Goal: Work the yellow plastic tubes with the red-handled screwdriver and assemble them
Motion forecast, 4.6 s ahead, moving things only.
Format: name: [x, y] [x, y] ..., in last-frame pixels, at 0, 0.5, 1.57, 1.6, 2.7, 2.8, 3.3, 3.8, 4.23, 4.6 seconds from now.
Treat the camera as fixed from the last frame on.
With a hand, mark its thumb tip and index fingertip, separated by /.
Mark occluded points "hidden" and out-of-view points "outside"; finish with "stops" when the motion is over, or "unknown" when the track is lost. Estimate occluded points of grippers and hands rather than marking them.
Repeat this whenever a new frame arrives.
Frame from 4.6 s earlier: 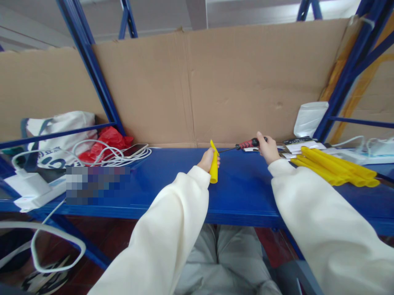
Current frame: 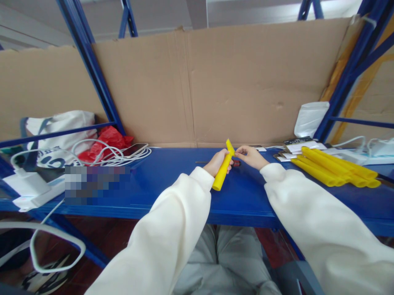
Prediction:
yellow T-shaped plastic tube: [224, 167] [222, 167] [222, 167] [222, 167] [212, 162] [207, 157] [202, 153] [203, 154] [205, 155] [209, 158]
left hand: [228, 153]/[234, 156] [225, 151]/[230, 154] [227, 152]/[229, 154] [227, 152]/[229, 154] [211, 149]/[216, 146] [205, 147]/[209, 142] [196, 147]/[196, 142] [197, 146]/[199, 143] [198, 146]/[200, 142] [201, 147]/[204, 144]
right hand: [234, 154]/[236, 155] [235, 153]/[237, 154] [250, 153]/[248, 155] [250, 152]/[248, 154] [233, 148]/[232, 148] [229, 151]/[230, 150] [214, 176]/[213, 176] [216, 177]/[216, 180] [233, 152]/[232, 154] [249, 154]/[246, 156]

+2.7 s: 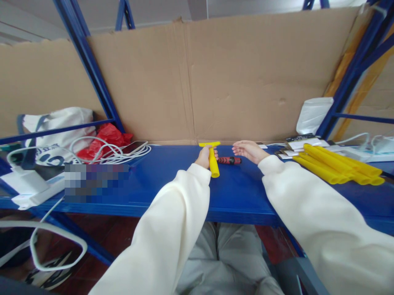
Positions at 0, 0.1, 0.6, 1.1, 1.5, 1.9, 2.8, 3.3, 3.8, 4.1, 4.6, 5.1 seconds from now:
yellow T-shaped plastic tube: [212, 159] [208, 154] [202, 150] [204, 151] [205, 152] [209, 155] [210, 156] stops
left hand: [211, 146]/[216, 144] [205, 144]/[210, 140] [197, 144]/[197, 140] [198, 144]/[199, 140] [199, 143]/[201, 139] [202, 144]/[205, 141] [205, 145]/[207, 142] stops
right hand: [234, 146]/[233, 145] [230, 148]/[231, 148] [214, 174]/[214, 174] [217, 175]/[217, 177] [233, 150]/[233, 151] [250, 152]/[247, 153] [257, 152]/[254, 154] [262, 153]/[261, 154] [252, 151]/[248, 152] [252, 151]/[248, 150] [255, 152]/[253, 154] [267, 152]/[264, 153]

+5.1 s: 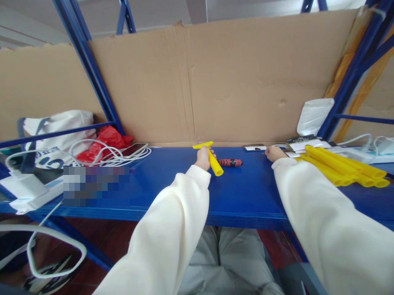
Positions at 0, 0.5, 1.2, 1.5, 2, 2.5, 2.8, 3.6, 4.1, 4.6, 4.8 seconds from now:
red-handled screwdriver: [226, 162] [226, 162] [226, 162] [226, 162] [226, 162] [226, 162] [226, 162] [231, 153] [246, 143] stops
left hand: [207, 147]/[210, 145] [207, 147]/[211, 145] [209, 146]/[211, 145] [209, 147]/[212, 145] [209, 147]/[212, 145] [215, 150]/[219, 148] [219, 153]/[219, 149] [216, 152]/[208, 145] [219, 155]/[212, 149] [222, 156]/[216, 150] [221, 157]/[216, 150]
right hand: [268, 153]/[265, 154] [266, 153]/[261, 151] [258, 151]/[257, 153] [268, 150]/[259, 149] [269, 153]/[259, 153] [269, 154]/[259, 152] [264, 149]/[257, 148] [237, 148]/[243, 152] [255, 130]/[259, 138] [257, 127]/[260, 137] [257, 127]/[260, 136]

